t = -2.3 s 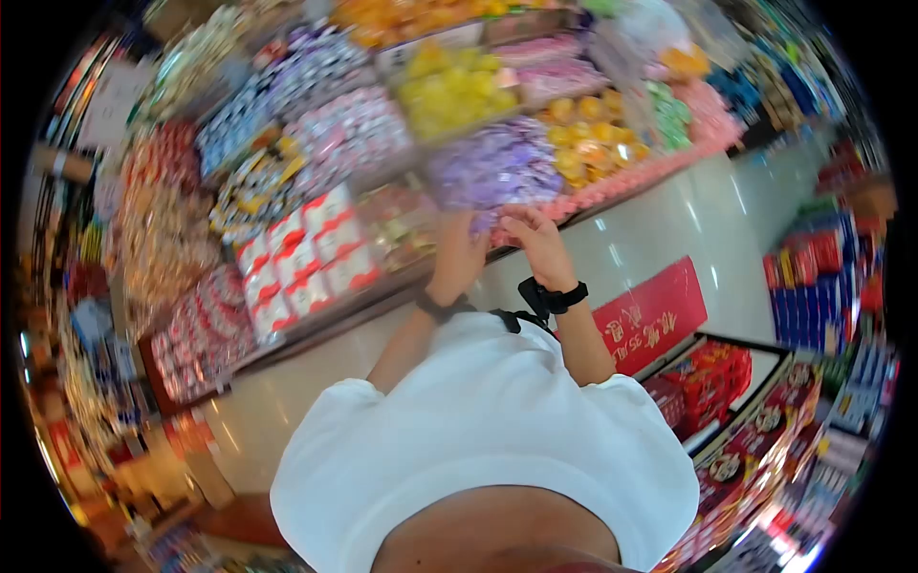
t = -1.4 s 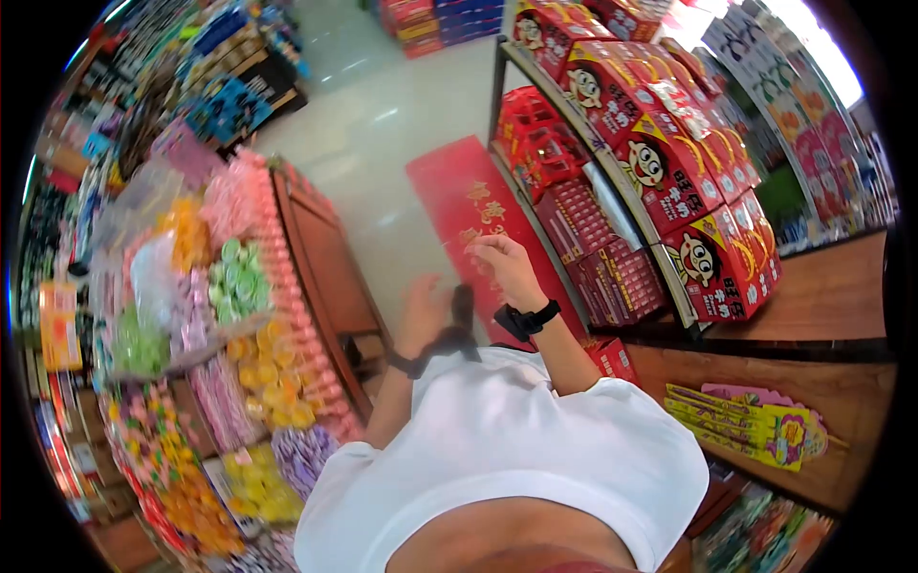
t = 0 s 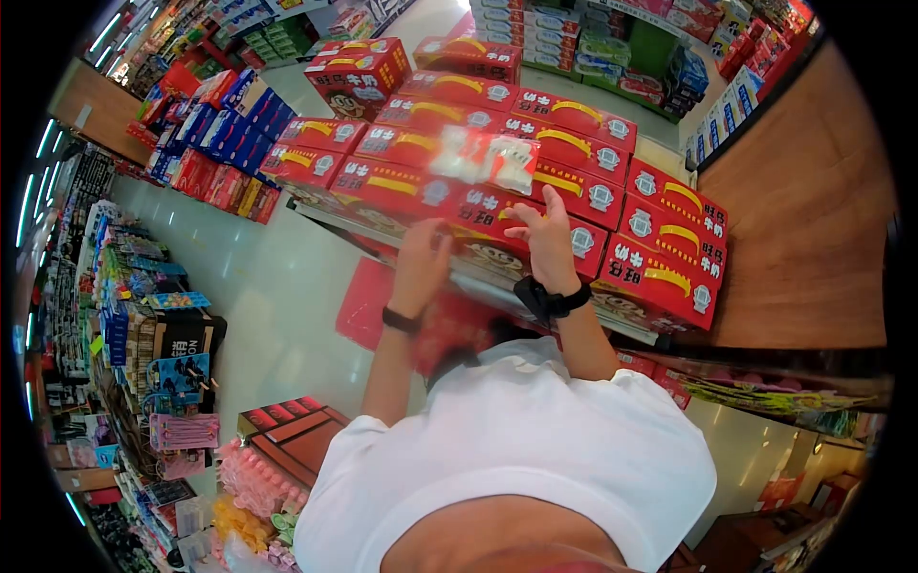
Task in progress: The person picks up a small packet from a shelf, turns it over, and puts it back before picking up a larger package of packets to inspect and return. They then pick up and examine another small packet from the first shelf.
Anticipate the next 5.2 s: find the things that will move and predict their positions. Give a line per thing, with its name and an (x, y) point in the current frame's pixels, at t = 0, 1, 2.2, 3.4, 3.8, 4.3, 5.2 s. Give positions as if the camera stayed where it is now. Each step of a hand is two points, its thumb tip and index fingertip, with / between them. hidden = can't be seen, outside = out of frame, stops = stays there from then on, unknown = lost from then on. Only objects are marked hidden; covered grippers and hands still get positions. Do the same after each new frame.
small red and white snack packet: (450, 150) (385, 246) outside outside outside outside outside
left hand: (447, 240)/(438, 220) (398, 274)/(388, 285) outside outside outside outside outside
right hand: (519, 205)/(543, 188) (423, 279)/(418, 259) outside outside outside outside outside

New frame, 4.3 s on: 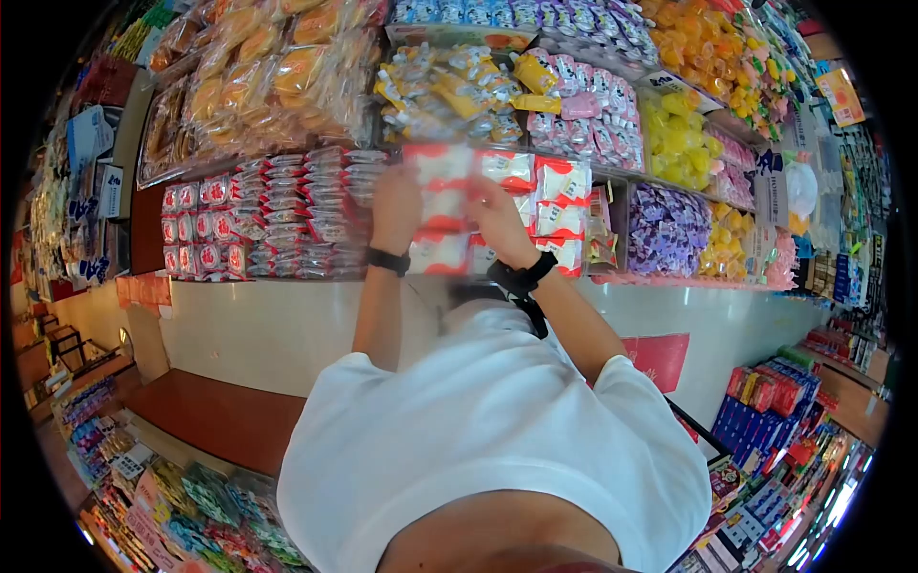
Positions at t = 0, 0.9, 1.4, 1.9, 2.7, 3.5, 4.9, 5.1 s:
small red and white snack packet: (683, 536) (683, 536) (683, 536) (683, 536) (683, 536) (679, 540) (720, 505) (738, 473)
left hand: (414, 183)/(415, 169) (677, 323)/(683, 312) (717, 400)/(715, 397) (724, 432)/(722, 428) (729, 455)/(729, 451) (691, 532)/(692, 537) (729, 503)/(730, 509) (748, 473)/(749, 478)
right hand: (465, 204)/(462, 179) (698, 335)/(695, 321) (723, 404)/(722, 397) (729, 443)/(727, 438) (702, 517)/(698, 517) (692, 536)/(684, 537) (717, 516)/(719, 512) (733, 485)/(734, 483)

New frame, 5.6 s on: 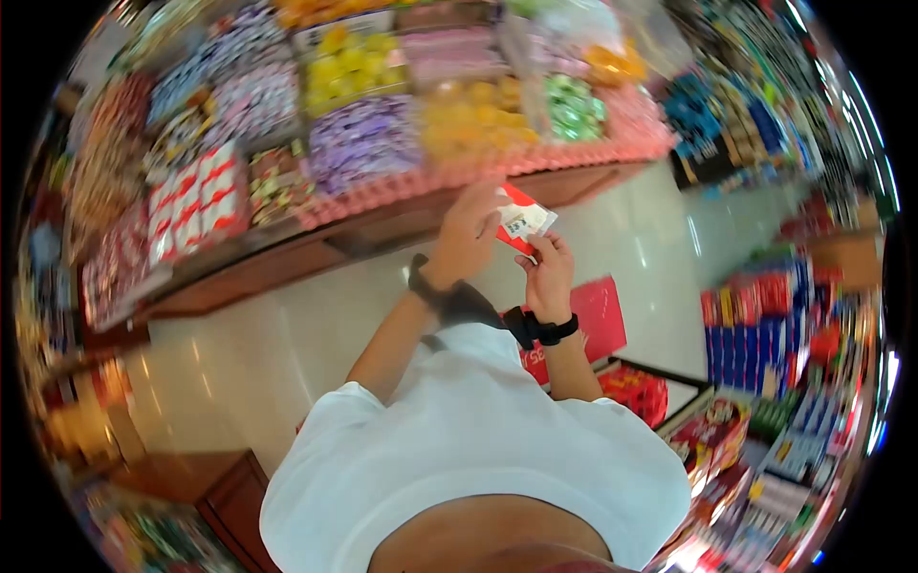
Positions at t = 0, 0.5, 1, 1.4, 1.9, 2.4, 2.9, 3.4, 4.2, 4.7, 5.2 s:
small red and white snack packet: (522, 218) (265, 192) (195, 218) (165, 225) (154, 197) stops
left hand: (495, 215)/(502, 197) (250, 198)/(234, 190) (182, 231)/(176, 228) (151, 233)/(148, 227) (142, 213)/(141, 205) (146, 211)/(145, 202) (221, 195)/(222, 181) (423, 262)/(442, 261) (606, 362)/(612, 361) (652, 417)/(652, 417) (669, 498)/(671, 506)
right hand: (533, 236)/(536, 229) (285, 191)/(289, 189) (204, 209)/(206, 210) (163, 218)/(170, 215) (145, 203)/(154, 199) (156, 200)/(165, 190) (237, 183)/(240, 178) (464, 278)/(465, 268) (644, 430)/(642, 428) (663, 503)/(659, 502) (661, 527)/(650, 525)

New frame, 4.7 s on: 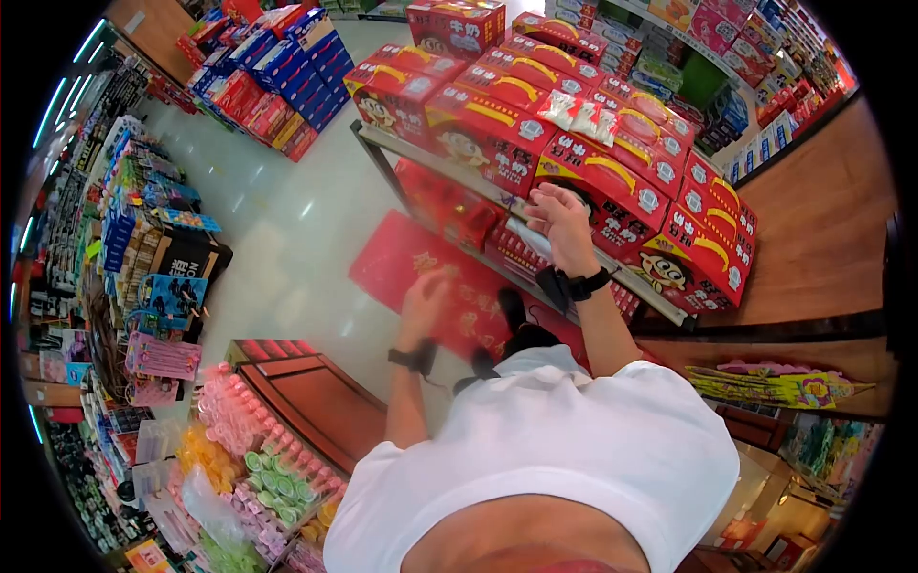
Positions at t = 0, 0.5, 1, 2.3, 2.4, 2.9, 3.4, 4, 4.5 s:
small red and white snack packet: (559, 109) (559, 109) (558, 108) (411, 502) (420, 541) outside outside outside outside
left hand: (446, 285)/(445, 274) (522, 152)/(530, 135) (552, 126)/(554, 119) (453, 506)/(444, 511) (451, 544)/(442, 550) outside outside outside outside
right hand: (541, 194)/(540, 187) (566, 131)/(566, 132) (564, 127)/(567, 124) (415, 477)/(415, 471) (416, 517)/(414, 511) outside outside outside outside

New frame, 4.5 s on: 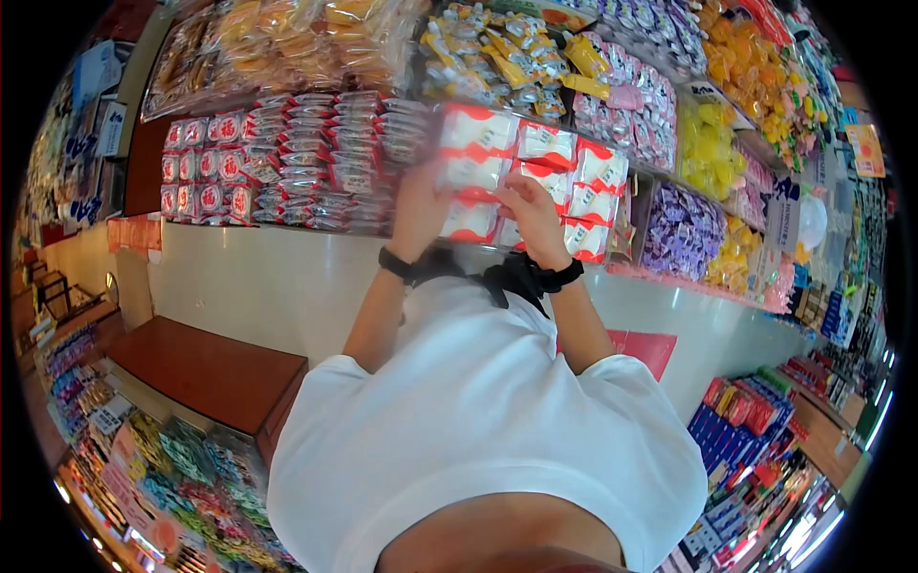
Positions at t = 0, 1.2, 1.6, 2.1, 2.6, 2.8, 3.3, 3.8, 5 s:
small red and white snack packet: (632, 537) (632, 537) (632, 537) (632, 537) (632, 537) (632, 537) (632, 537) (634, 538) (714, 479)
left hand: (450, 186)/(442, 162) (648, 339)/(658, 323) (681, 390)/(691, 384) (689, 419)/(698, 416) (708, 438)/(710, 439) (702, 450)/(705, 451) (670, 511)/(671, 515) (643, 537)/(643, 539) (719, 481)/(726, 475)
right hand: (502, 192)/(501, 179) (686, 329)/(685, 319) (703, 404)/(702, 397) (696, 448)/(694, 445) (688, 482)/(684, 482) (675, 498)/(670, 498) (657, 532)/(643, 533) (650, 539)/(638, 539) (706, 490)/(708, 486)

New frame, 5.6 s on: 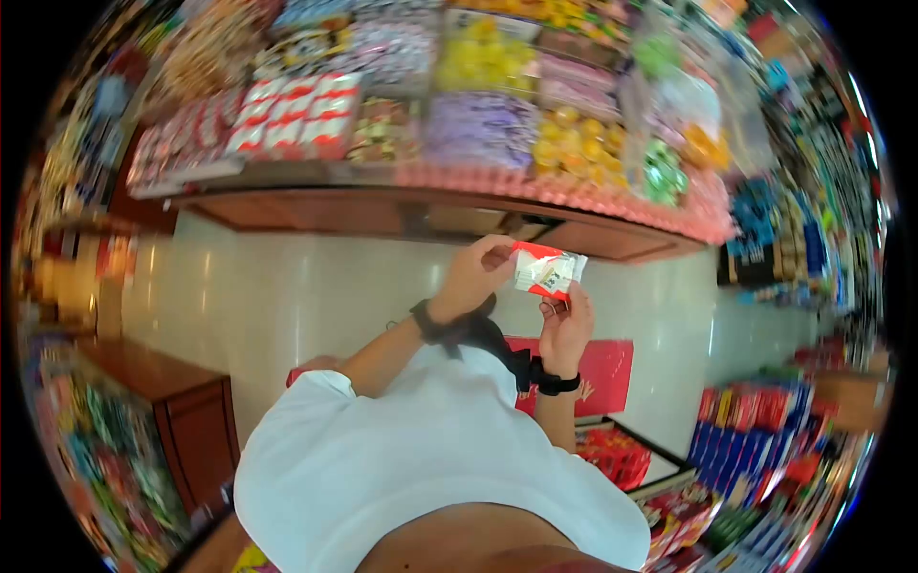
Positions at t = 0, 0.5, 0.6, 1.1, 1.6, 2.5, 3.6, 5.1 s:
small red and white snack packet: (546, 271) (343, 176) (321, 161) (285, 124) (275, 123) (269, 120) hidden hidden
left hand: (513, 264)/(513, 248) (316, 189)/(311, 186) (296, 176)/(293, 174) (261, 137)/(259, 134) (264, 135)/(264, 126) (304, 136)/(304, 121) (576, 339)/(590, 339) (609, 571)/outside
right hand: (576, 288)/(570, 285) (372, 164)/(370, 168) (349, 149)/(348, 153) (305, 123)/(306, 126) (287, 129)/(296, 130) (321, 133)/(337, 129) (596, 367)/(596, 370) outside

